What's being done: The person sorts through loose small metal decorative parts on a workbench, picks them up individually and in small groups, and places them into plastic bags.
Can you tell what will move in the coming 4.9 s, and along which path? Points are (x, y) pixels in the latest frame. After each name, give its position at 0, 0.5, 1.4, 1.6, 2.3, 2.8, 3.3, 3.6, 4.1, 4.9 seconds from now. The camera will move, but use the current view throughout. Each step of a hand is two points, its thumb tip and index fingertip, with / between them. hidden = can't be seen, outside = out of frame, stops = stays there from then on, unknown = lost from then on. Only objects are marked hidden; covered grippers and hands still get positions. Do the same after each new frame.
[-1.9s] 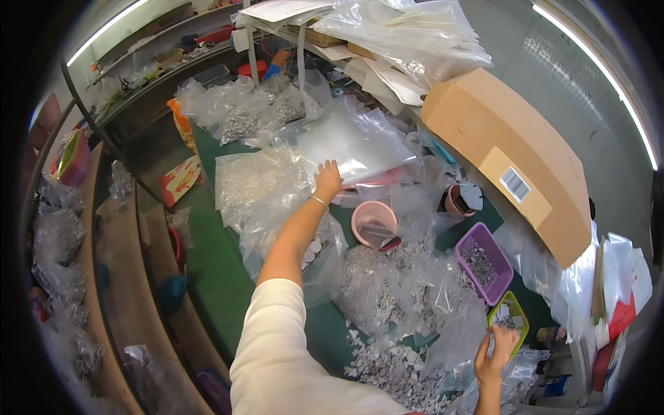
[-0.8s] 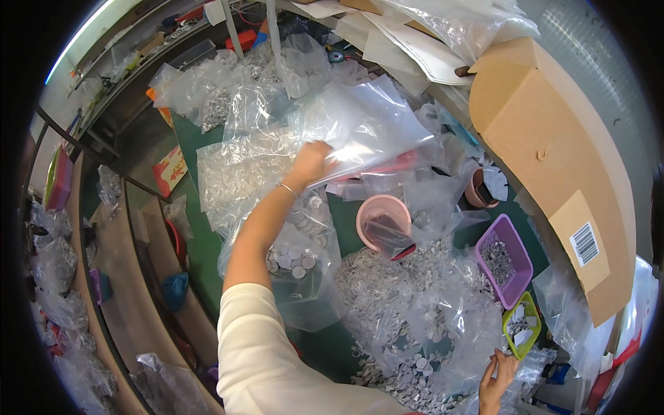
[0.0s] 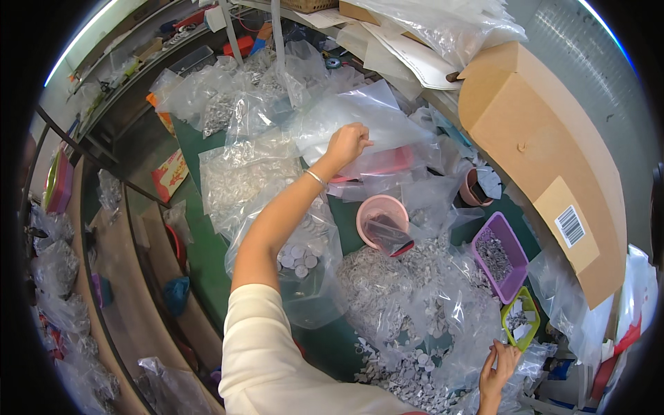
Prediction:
clear plastic bag: (358, 124) (362, 159) (426, 359) (418, 386) outside outside (307, 410) (312, 392) (306, 378) (315, 373)
left hand: (372, 143)/(362, 141) (423, 152)/(420, 153) (393, 368)/(365, 330) (367, 395)/(352, 365) outside outside (293, 367)/(287, 376) (295, 356)/(289, 363) (293, 353)/(287, 360) (302, 356)/(296, 362)
right hand: (496, 351)/(496, 343) (448, 332)/(455, 310) (457, 388)/(451, 380) (440, 407)/(433, 401) outside (410, 368)/(396, 364) (370, 312)/(404, 293) (390, 309)/(391, 306) (375, 312)/(384, 304) (383, 302)/(382, 305)

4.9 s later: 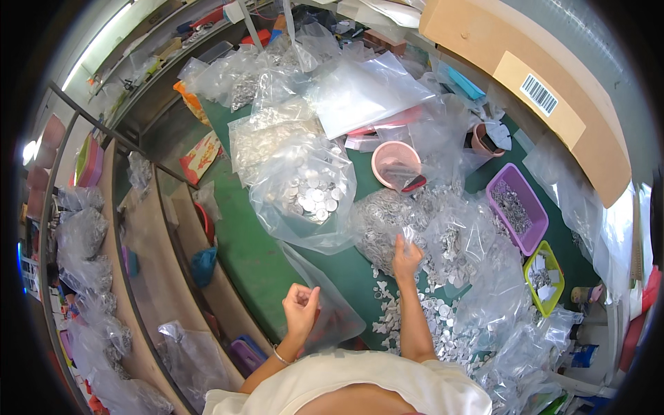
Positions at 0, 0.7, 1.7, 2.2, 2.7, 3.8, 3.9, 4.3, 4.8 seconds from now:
clear plastic bag: (327, 299) (325, 307) (354, 283) (353, 292) (335, 263) (340, 283) (331, 287) (355, 285) (388, 294)
crumpled plastic bag of metal parts: (386, 228) (408, 303) (411, 334) (403, 305) (404, 298) (411, 314) (416, 316) (425, 336) (418, 334)
left hand: (317, 289)/(310, 296) (321, 288)/(313, 295) (444, 295)/(447, 294) (446, 335)/(451, 335) (418, 266)/(423, 269) (348, 243)/(340, 232) (340, 259)/(334, 242) (410, 295)/(425, 292) (445, 335)/(456, 330)
right hand: (397, 235)/(397, 242) (477, 283)/(468, 301) (427, 303)/(424, 311) (410, 247)/(403, 248) (416, 250)/(406, 253) (428, 290)/(425, 295) (435, 303)/(433, 310) (435, 337)/(432, 342) (419, 301)/(415, 297)

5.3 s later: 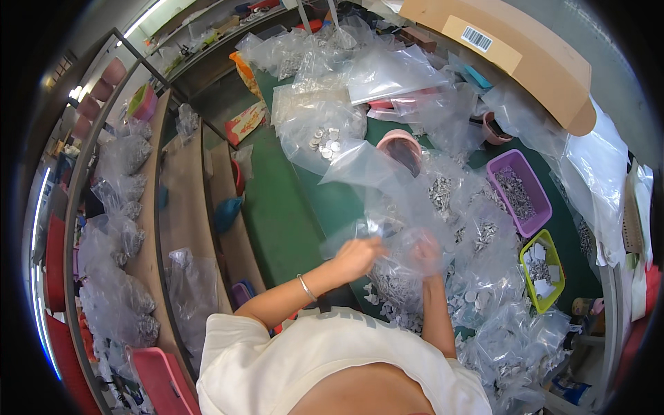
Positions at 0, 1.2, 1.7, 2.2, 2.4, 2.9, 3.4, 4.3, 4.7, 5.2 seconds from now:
clear plastic bag: (379, 202) (361, 192) (359, 185) (372, 214) (380, 210) (370, 195) (369, 197) (357, 217) (368, 211) (379, 210)
crumpled plastic bag of metal parts: (399, 272) (389, 257) (388, 256) (396, 254) (402, 258) (391, 256) (389, 263) (397, 244) (404, 238) (402, 234)
left hand: (372, 255)/(384, 249) (376, 234)/(379, 233) (373, 212)/(392, 206) (367, 270)/(370, 255) (386, 270)/(389, 264) (370, 234)/(375, 233) (366, 229)/(371, 228) (397, 284)/(401, 277) (386, 282)/(384, 269) (400, 269)/(370, 256)
right hand: (415, 242)/(413, 229) (393, 203)/(383, 195) (391, 211)/(386, 196) (440, 227)/(434, 226) (431, 240)/(433, 225) (393, 252)/(392, 235) (402, 248)/(398, 242) (401, 202)/(399, 196) (419, 191)/(417, 196) (423, 196)/(423, 186)

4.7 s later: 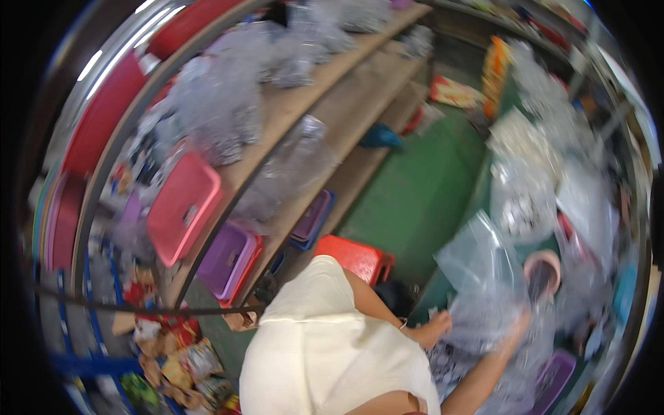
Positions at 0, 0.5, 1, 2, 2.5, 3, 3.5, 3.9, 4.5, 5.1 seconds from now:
clear plastic bag: (482, 280) (490, 291) (490, 287) (482, 274) (478, 266) (496, 261) (489, 257) (478, 261) (477, 270) (476, 272)
crumpled plastic bag of metal parts: (477, 327) (482, 325) (481, 323) (469, 316) (460, 310) (472, 308) (460, 304) (465, 305) (454, 301) (447, 303)
left hand: (433, 338)/(444, 330) (450, 341)/(446, 307) (449, 332)/(452, 301) (442, 300)/(441, 300) (429, 301)/(429, 297) (494, 287)/(511, 285) (478, 311)/(478, 317) (462, 291)/(476, 302) (442, 251)/(452, 241) (445, 263)/(447, 273)
right hand: (518, 309)/(512, 310) (520, 321)/(526, 313) (494, 366)/(492, 353) (487, 333)/(484, 331) (463, 333)/(480, 331) (456, 319)/(483, 315) (460, 307)/(472, 313) (467, 330)/(471, 325) (465, 337)/(471, 332) (463, 330)/(464, 325)

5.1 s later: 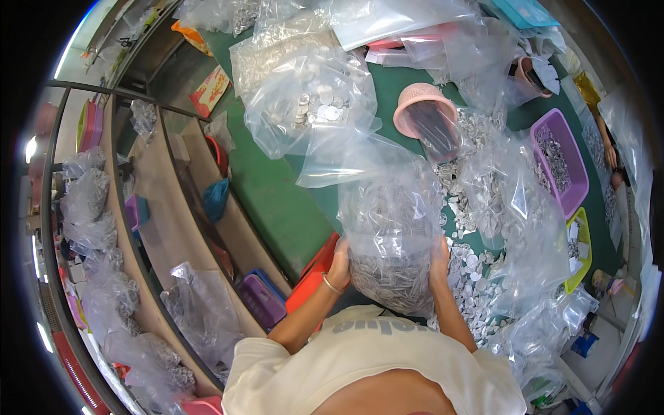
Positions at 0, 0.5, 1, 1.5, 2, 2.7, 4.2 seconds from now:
clear plastic bag: (379, 197) (380, 198) (381, 199) (400, 190) (405, 170) (404, 166) (384, 164)
crumpled plastic bag of metal parts: (391, 254) (391, 252) (394, 257) (414, 223) (412, 175) (412, 165) (379, 142)
left hand: (348, 234)/(361, 233) (348, 246)/(357, 244) (355, 245)/(369, 244) (372, 188)/(390, 194) (363, 127)/(386, 129) (366, 176)/(355, 171) (366, 189)/(371, 202)
right hand: (435, 242)/(430, 234) (436, 243)/(430, 241) (438, 234)/(430, 230) (442, 201)/(423, 200) (449, 168)/(431, 164) (460, 190)/(446, 183) (408, 119)/(407, 104)

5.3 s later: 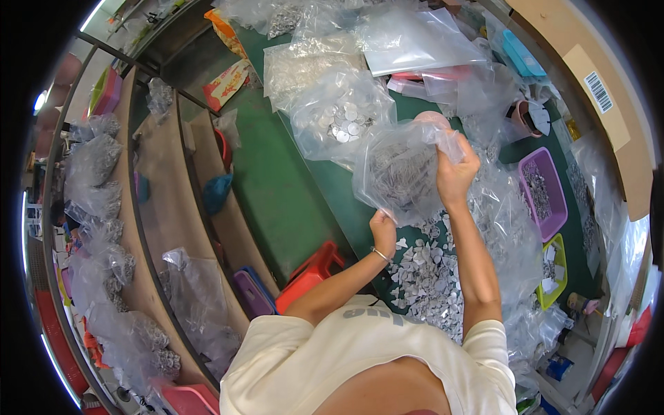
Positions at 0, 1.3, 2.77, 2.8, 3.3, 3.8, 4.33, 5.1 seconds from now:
crumpled plastic bag of metal parts: (410, 161) (432, 19) (423, 25) stops
round pink basket: (432, 127) (432, 127) (414, 86) (418, 88) (416, 82) stops
phone in clear plastic sleeve: (439, 132) (439, 132) (421, 114) (426, 115) (417, 111) (422, 111) (430, 100) (424, 89)
left hand: (389, 217)/(394, 214) (377, 210)/(378, 215) (366, 213)/(345, 202) (366, 213)/(346, 202) (371, 205)/(345, 188) (373, 205)/(351, 187) (372, 206)/(352, 188) (369, 205)/(347, 190)
right hand: (440, 138)/(441, 131) (447, 36)/(445, 24) (432, 108)/(435, 112) (429, 107)/(432, 112) (424, 102)/(416, 105) (429, 109)/(432, 110) (436, 93)/(437, 88) (433, 105)/(445, 93)

